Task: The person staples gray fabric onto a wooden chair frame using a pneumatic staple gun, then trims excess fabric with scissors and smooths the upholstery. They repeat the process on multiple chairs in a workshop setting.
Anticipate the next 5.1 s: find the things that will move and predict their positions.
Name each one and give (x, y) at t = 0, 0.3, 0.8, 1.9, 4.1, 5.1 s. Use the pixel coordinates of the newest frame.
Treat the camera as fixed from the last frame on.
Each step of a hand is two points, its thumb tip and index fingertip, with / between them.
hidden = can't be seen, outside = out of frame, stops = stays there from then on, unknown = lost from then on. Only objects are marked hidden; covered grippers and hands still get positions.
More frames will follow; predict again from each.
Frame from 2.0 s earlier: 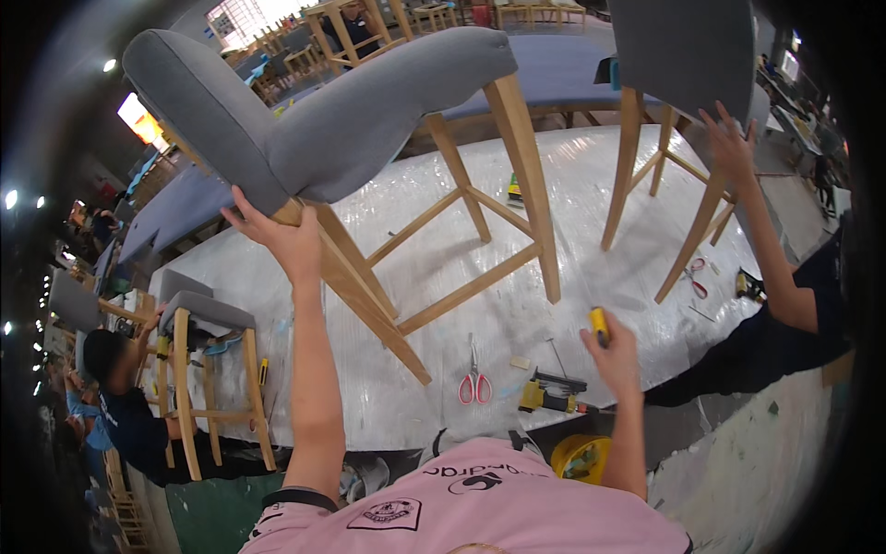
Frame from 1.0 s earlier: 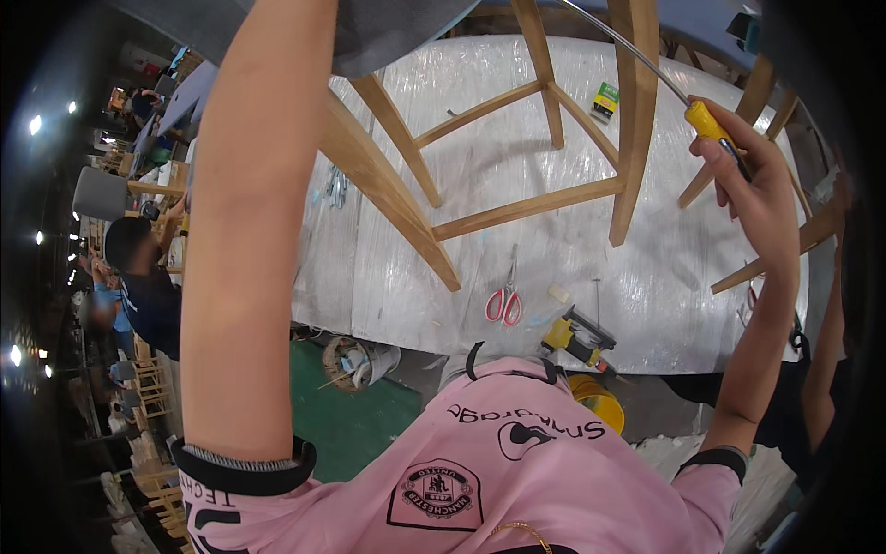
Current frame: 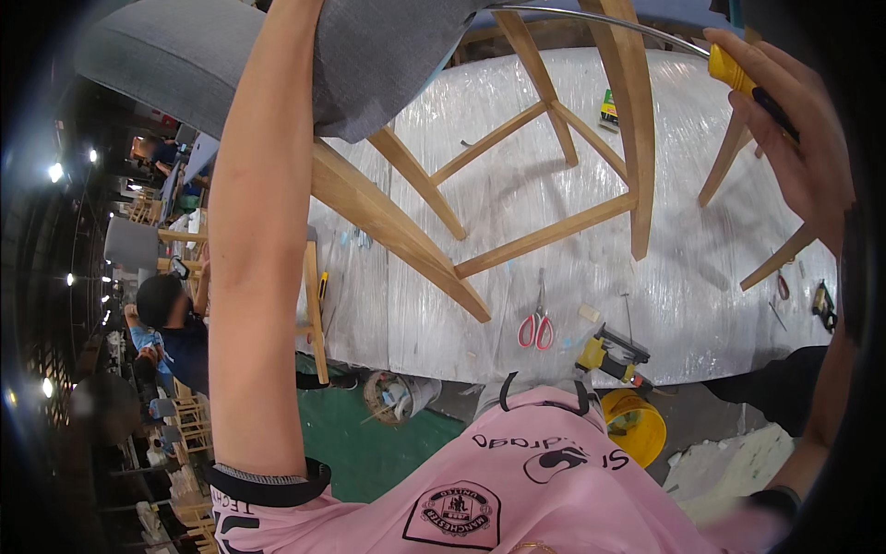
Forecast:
gray upholstered wooden chair: hidden hidden hidden hidden (422, 111) (442, 78)
yellow-handled screwdriver: (724, 65) (713, 64) (712, 19) hidden (684, 287) (684, 287)
yellow and black pneumatic staple gun: (611, 356) (611, 356) (611, 356) (611, 356) (607, 356) (703, 335)
right hand: (742, 110)/(727, 56) (734, 109)/(716, 57) (754, 72)/(724, 21) unknown

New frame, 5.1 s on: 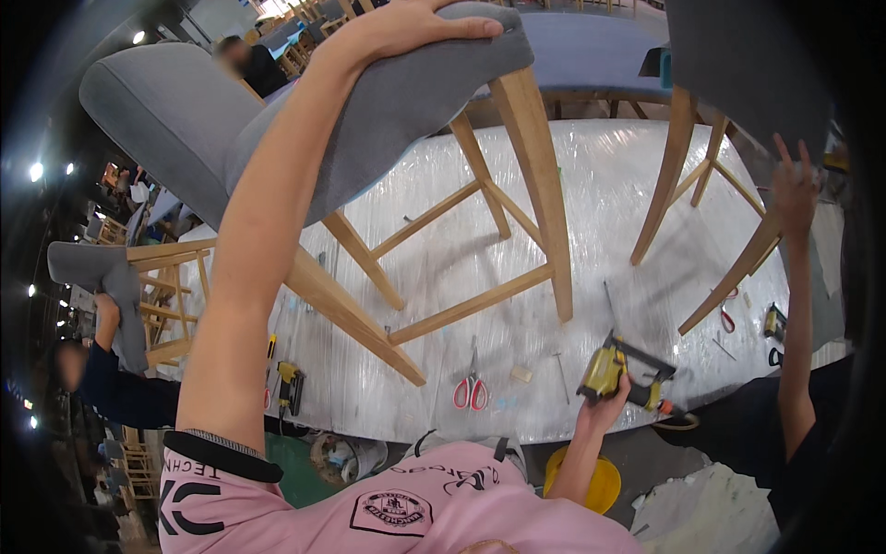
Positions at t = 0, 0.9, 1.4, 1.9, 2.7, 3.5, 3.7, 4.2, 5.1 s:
gray upholstered wooden chair: (381, 159) (365, 150) (393, 145) (402, 136) (378, 148) (384, 158) (383, 159) (378, 165) (381, 172)
yellow and black pneumatic staple gun: (623, 377) (574, 193) (545, 197) (544, 188) (560, 166) (547, 203) (544, 209) (552, 191) (555, 237)
left hand: (495, 34)/outside (468, 71)/(455, 0) (472, 90)/(497, 9) (463, 93)/(520, 26) (491, 72)/(431, 6) (462, 122)/(477, 31) (454, 130)/(478, 35) (466, 66)/(391, 3) (457, 139)/(470, 47)
right hand: (626, 379)/(628, 371) (521, 171)/(540, 179) (509, 185)/(521, 160) (509, 197)/(522, 184) (525, 169)/(519, 139) (511, 211)/(523, 206) (516, 202)/(522, 178) (508, 207)/(516, 186) (508, 236)/(512, 219)

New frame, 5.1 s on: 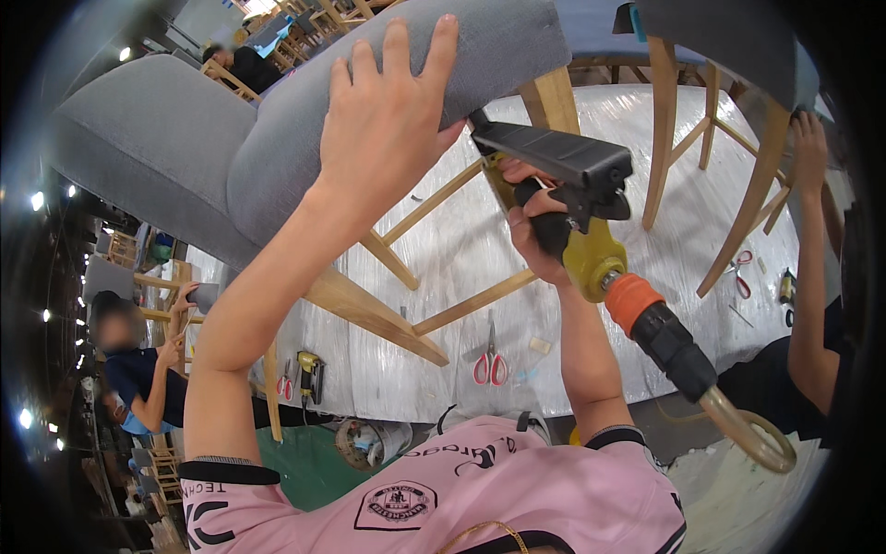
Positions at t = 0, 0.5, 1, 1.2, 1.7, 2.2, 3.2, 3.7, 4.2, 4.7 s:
gray upholstered wooden chair: (374, 159) (372, 157) (376, 154) (366, 164) (375, 159) (369, 160) (359, 163) (367, 161) (382, 154) (353, 174)
yellow and black pneumatic staple gun: (561, 208) (530, 217) (545, 180) (544, 185) (537, 216) (534, 206) (517, 183) (518, 227) (497, 237) (486, 217)
left hand: (449, 117)/(451, 22) (432, 110)/(459, 30) (430, 70)/(384, 10) (433, 96)/(387, 17) (423, 129)/(422, 39) unknown
right hand: (511, 211)/(514, 194) (495, 227)/(505, 215) (494, 194)/(507, 193) (493, 196)/(507, 198) (481, 220)/(500, 220) (483, 218)/(494, 215) (464, 199)/(476, 196) (456, 232)/(476, 229) (453, 242)/(470, 249) (441, 224)/(451, 227)

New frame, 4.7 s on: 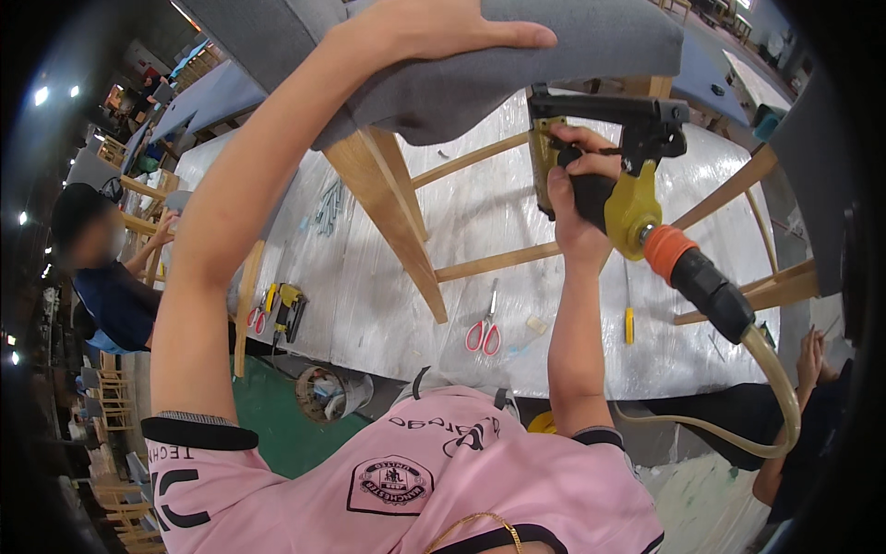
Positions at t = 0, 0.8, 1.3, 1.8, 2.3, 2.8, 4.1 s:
gray upholstered wooden chair: (471, 90) (481, 78) (468, 70) (450, 57) stops
yellow and black pneumatic staple gun: (602, 173) (586, 183) (565, 178) (571, 147) (542, 169) (538, 167) (504, 164)
left hand: (537, 41)/outside (503, 77)/outside (495, 57)/outside (495, 52)/outside (466, 69)/outside (463, 81)/outside (432, 77)/outside
right hand: (553, 166)/(567, 172) (526, 171)/(550, 173) (518, 176)/(530, 172) (517, 143)/(537, 140) (495, 162)/(508, 155) (489, 163)/(502, 159) (462, 169)/(470, 165)

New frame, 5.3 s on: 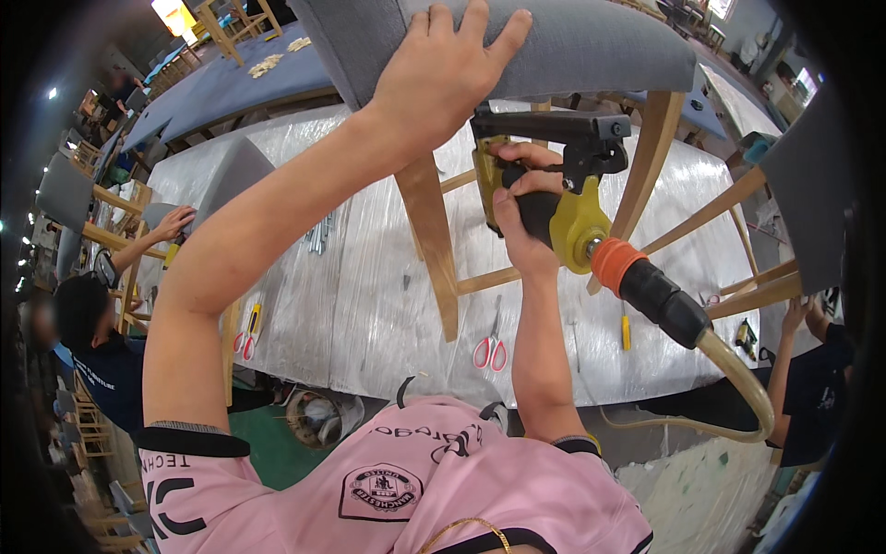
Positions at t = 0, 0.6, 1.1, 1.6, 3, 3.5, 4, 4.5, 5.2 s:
gray upholstered wooden chair: (512, 90) (513, 98) (504, 117) (502, 99) (450, 77) (489, 73) (495, 88) (475, 98) (460, 102)
yellow-handled screwdriver: (624, 324) (624, 324) (624, 324) (624, 324) (614, 346) (603, 321) (641, 275) (546, 86) (592, 91)
yellow and black pneumatic staple gun: (547, 187) (550, 207) (536, 231) (614, 308) (526, 376) stops
left hand: (471, 57)/(517, 7) (458, 94)/(480, 11) (429, 125)/(488, 28) unknown
right hand: (498, 191)/(514, 188) (499, 203)/(513, 207) (488, 222)/(505, 222) (591, 307)/(606, 304) (600, 358)/(606, 361) (599, 334)/(588, 330) (609, 277)/(609, 263) (491, 82)/(520, 56) (473, 65)/(506, 38)

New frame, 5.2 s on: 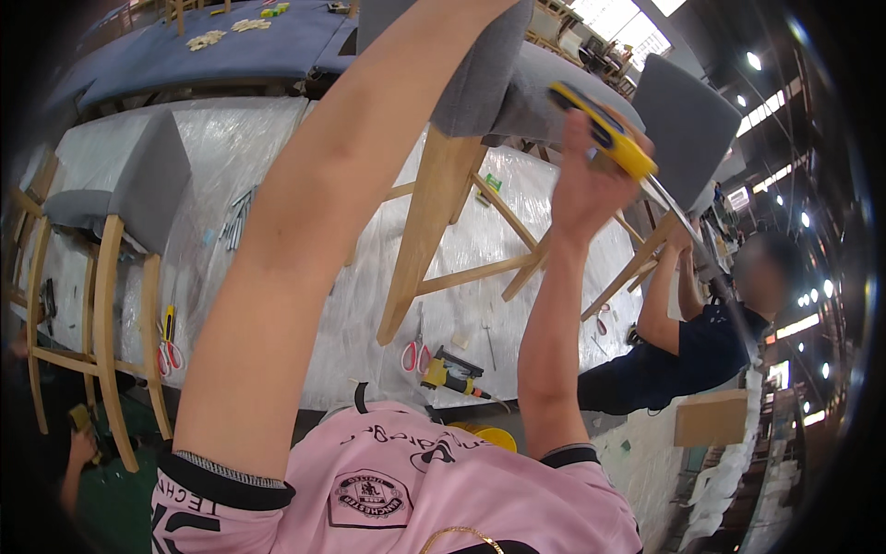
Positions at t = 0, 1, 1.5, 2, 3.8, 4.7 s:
gray upholstered wooden chair: (505, 125) (519, 132) (518, 133) (523, 137) (527, 152) (529, 149)
yellow-handled screwdriver: (627, 154) (602, 168) (603, 73) (615, 107) (554, 308) (554, 308)
left hand: outside outside outside outside outside (518, 149)/(431, 53)
right hand: (557, 110)/(582, 103) (557, 129)/(582, 130) (538, 73)/(568, 78) (551, 102)/(571, 110) (592, 87)/(585, 79) (596, 92)/(586, 84)

